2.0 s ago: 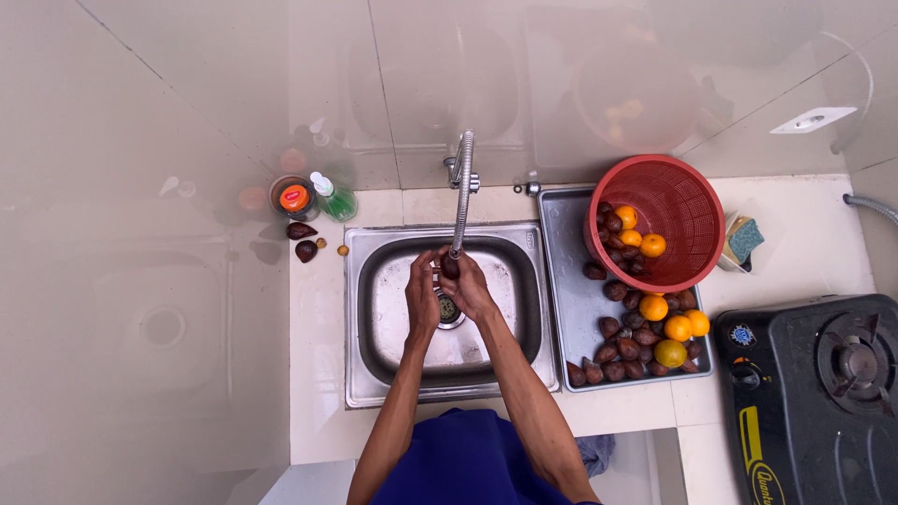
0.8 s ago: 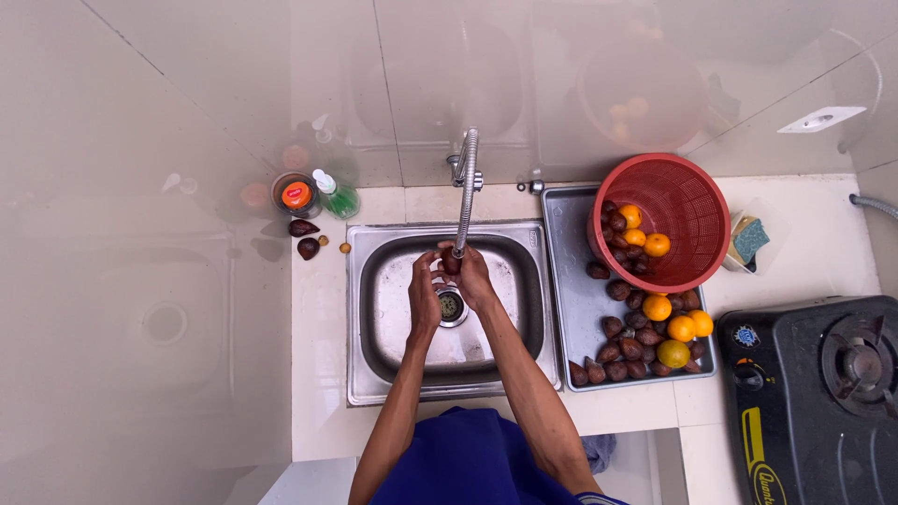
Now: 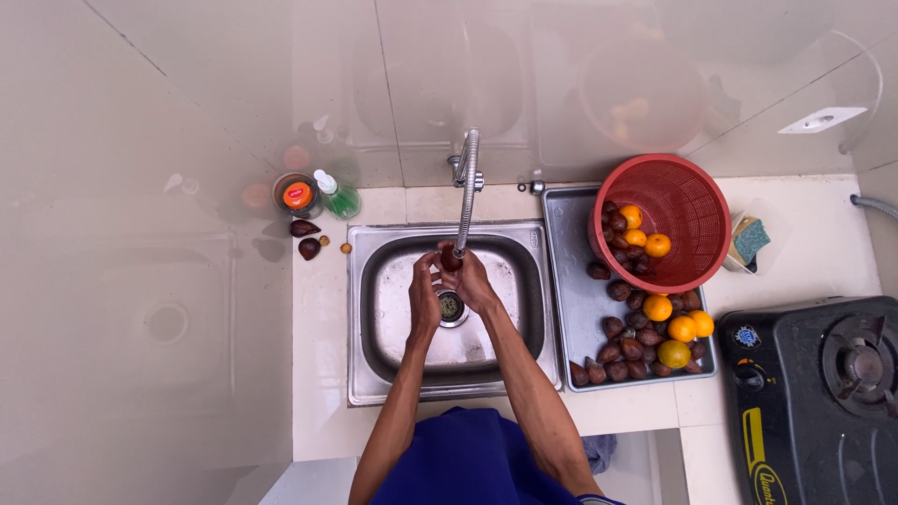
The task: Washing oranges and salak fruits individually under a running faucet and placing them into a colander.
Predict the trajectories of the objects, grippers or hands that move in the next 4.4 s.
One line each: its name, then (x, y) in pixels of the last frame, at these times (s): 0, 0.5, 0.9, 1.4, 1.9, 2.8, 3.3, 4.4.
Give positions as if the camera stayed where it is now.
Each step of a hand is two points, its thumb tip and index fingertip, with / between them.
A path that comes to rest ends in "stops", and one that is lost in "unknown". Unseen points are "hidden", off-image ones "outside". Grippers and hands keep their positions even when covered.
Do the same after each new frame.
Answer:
left hand: (420, 266)/(433, 253) (433, 264)/(430, 244) (437, 262)/(433, 241) (433, 258)/(424, 235) (442, 258)/(435, 236) (452, 253)/(458, 235) (457, 248)/(464, 235) (449, 247)/(457, 235)
right hand: (453, 247)/(438, 244) (453, 247)/(437, 244) (455, 247)/(438, 246) (454, 245)/(437, 246) (460, 240)/(441, 243) (475, 251)/(463, 240) (468, 244)/(463, 231) (471, 246)/(464, 238)

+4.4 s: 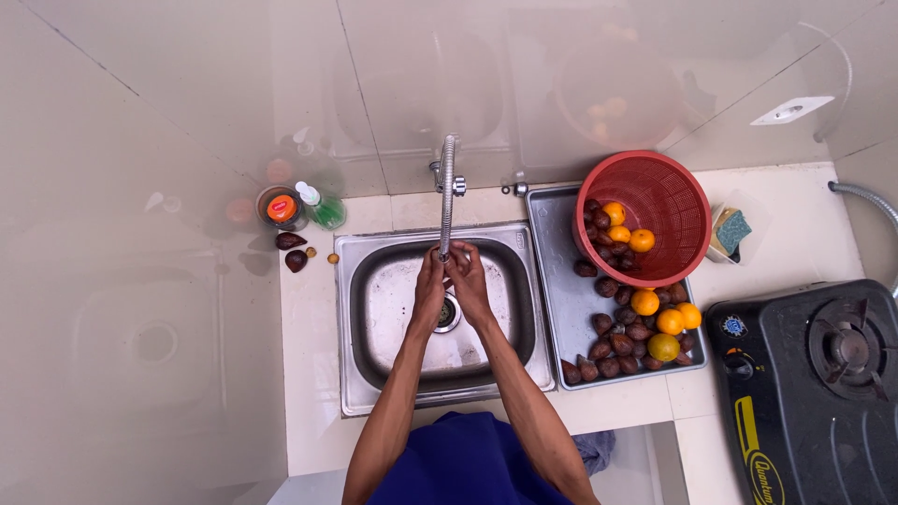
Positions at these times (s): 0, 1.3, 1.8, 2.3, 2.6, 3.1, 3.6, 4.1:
dark brown salak fruit: (449, 261) (447, 259) (443, 261) (451, 255) (438, 263) (451, 268) (443, 271) (447, 280)
left hand: (437, 253)/(445, 241) (440, 243)/(450, 237) (446, 244)/(452, 249) (441, 242)/(456, 233) (442, 242)/(449, 250) (447, 257)/(456, 246) (439, 249)/(457, 248) (432, 264)/(442, 262)
right hand: (459, 251)/(452, 243) (478, 257)/(466, 255) (481, 259)/(468, 259) (477, 260)/(466, 259) (478, 258)/(465, 258) (464, 258)/(452, 246) (450, 259)/(440, 247) (438, 281)/(441, 267)

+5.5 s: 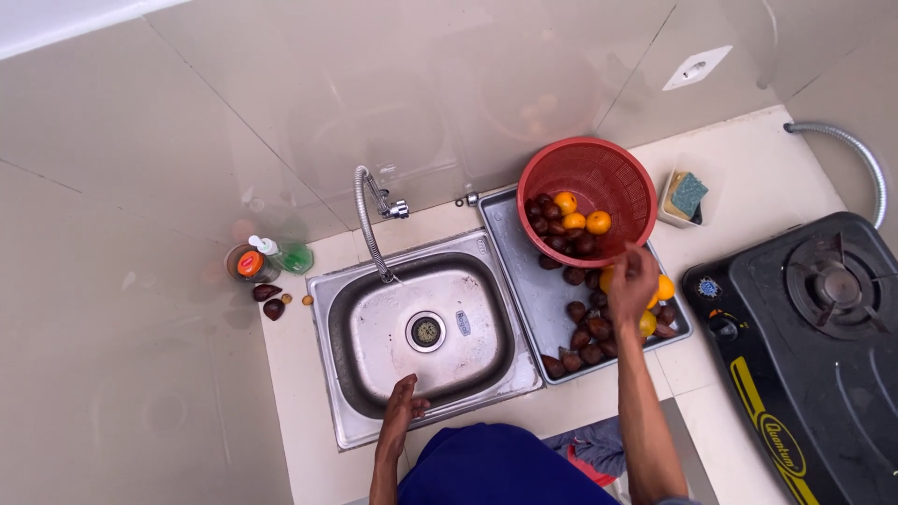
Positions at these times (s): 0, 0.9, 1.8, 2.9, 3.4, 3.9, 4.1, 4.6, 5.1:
dark brown salak fruit: (599, 327) (589, 319) (395, 284) stops
left hand: (410, 383)/(417, 376) (412, 380)/(418, 374) (395, 371)/(400, 362) stops
right hand: (625, 258)/(627, 245) (572, 328)/(572, 310) (383, 279)/(381, 271) (395, 265)/(390, 271) (389, 268)/(379, 266) (390, 271)/(385, 275) (395, 271)/(384, 277) (391, 271)/(379, 275) (389, 271)/(383, 268)

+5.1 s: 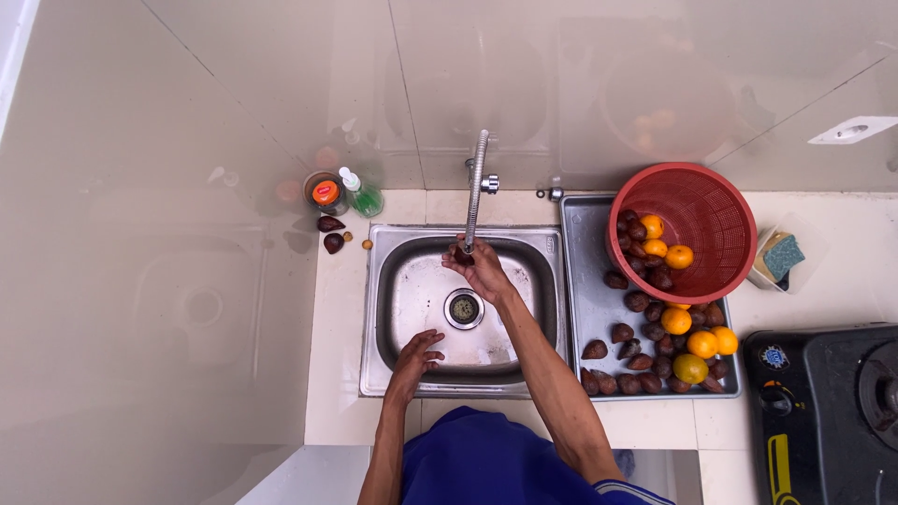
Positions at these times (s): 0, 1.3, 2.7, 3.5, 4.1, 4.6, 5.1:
left hand: (431, 337)/(436, 331) (431, 336)/(435, 330) (429, 336)/(433, 330) (430, 336)/(433, 330) (437, 300)/(437, 290) (464, 271)/(457, 239) (453, 257)/(452, 233)

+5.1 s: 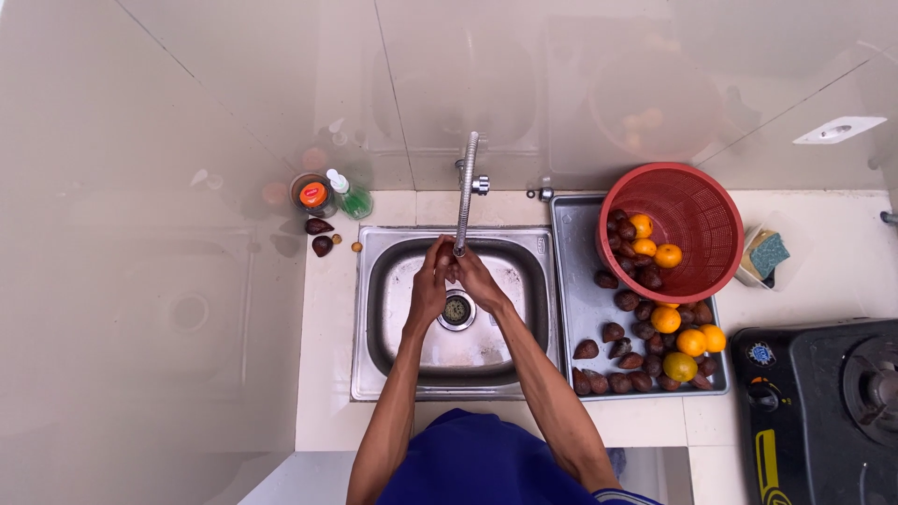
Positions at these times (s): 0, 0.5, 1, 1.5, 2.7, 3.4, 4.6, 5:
left hand: (444, 259)/(442, 235) (436, 251)/(461, 271) (420, 258)/(457, 286) (428, 263)/(467, 290) (443, 256)/(461, 271) (448, 236)/(453, 239) (451, 238)/(460, 236) (450, 237)/(453, 233)
right hand: (456, 246)/(440, 243) (435, 259)/(435, 255) (454, 247)/(443, 249) (447, 247)/(450, 252) (450, 248)/(441, 258) (488, 250)/(476, 238) (499, 284)/(485, 278) (504, 296)/(491, 291)

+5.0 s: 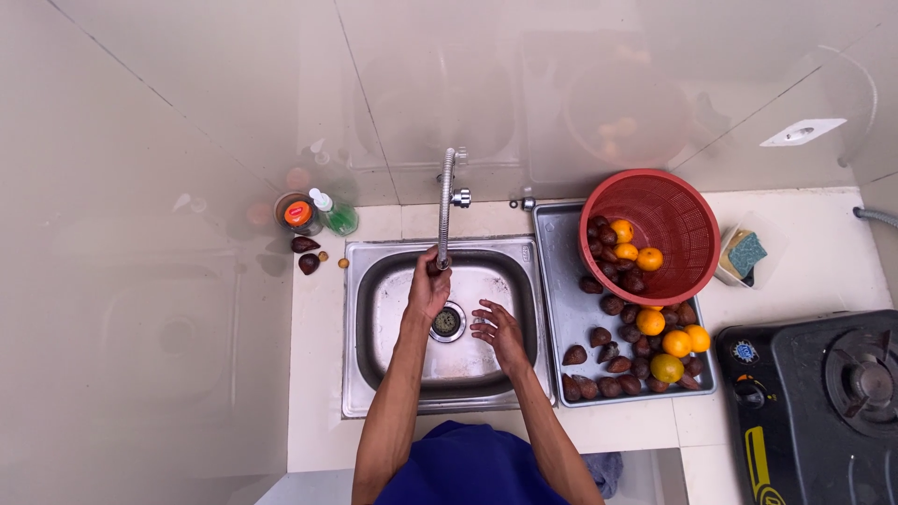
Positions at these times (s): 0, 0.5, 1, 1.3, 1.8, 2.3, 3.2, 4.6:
left hand: (436, 251)/(439, 247) (437, 257)/(447, 251) (435, 254)/(441, 257) (442, 257)/(455, 259) (436, 257)/(448, 256) (442, 258)/(454, 258) (442, 261)/(452, 249) (436, 251)/(446, 251)
right hand: (492, 306)/(480, 301) (496, 314)/(484, 308) (504, 318)/(493, 310) stops

